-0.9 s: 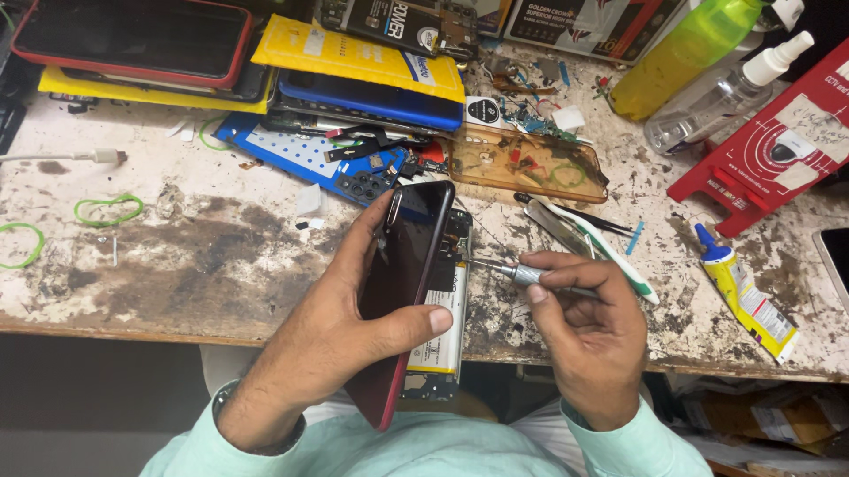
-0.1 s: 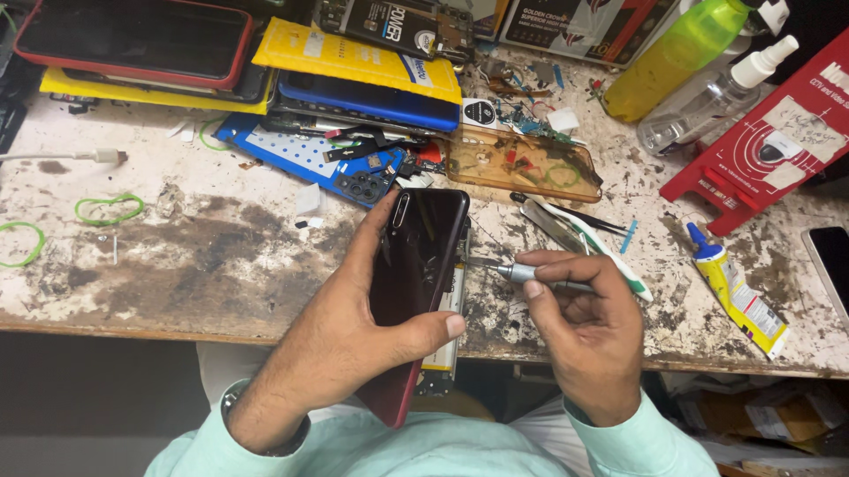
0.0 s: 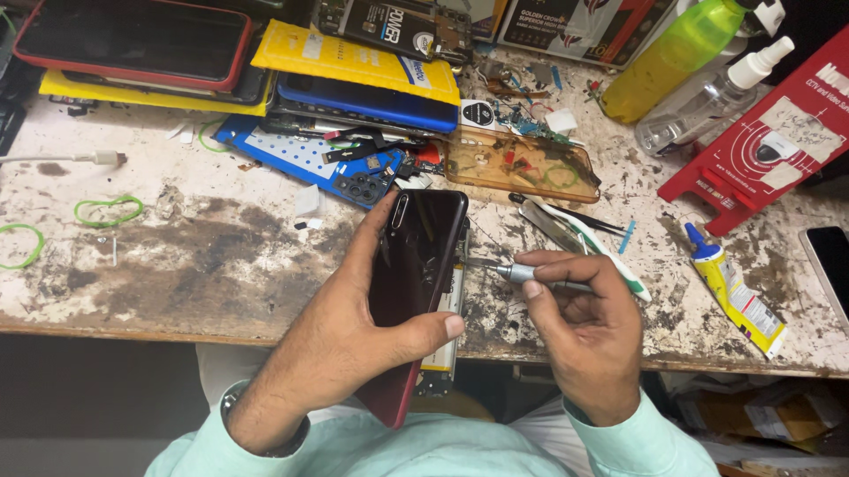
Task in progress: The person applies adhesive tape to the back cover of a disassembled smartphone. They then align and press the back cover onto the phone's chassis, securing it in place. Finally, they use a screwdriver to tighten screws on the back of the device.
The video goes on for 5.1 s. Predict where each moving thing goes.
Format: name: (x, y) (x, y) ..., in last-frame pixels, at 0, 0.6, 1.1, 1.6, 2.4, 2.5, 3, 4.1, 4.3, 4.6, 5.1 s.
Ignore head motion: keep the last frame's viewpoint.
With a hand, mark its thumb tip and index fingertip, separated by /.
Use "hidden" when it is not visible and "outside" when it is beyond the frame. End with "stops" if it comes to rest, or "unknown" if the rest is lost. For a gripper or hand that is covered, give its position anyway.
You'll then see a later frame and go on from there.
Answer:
silver precision screwdriver: (524, 274) (530, 271) (525, 267) (522, 265) (524, 261) (524, 260) (524, 259) (506, 266) (500, 257) (492, 254) (507, 253)
right hand: (533, 288)/(545, 271) (542, 287)/(548, 271) (535, 288)/(536, 271) (538, 282)/(544, 263) (543, 254)/(546, 246) (542, 254)/(545, 245) (542, 254)/(544, 245) (520, 289)/(516, 270) (500, 278)/(505, 251) (511, 266)/(526, 239) (506, 266)/(526, 243)

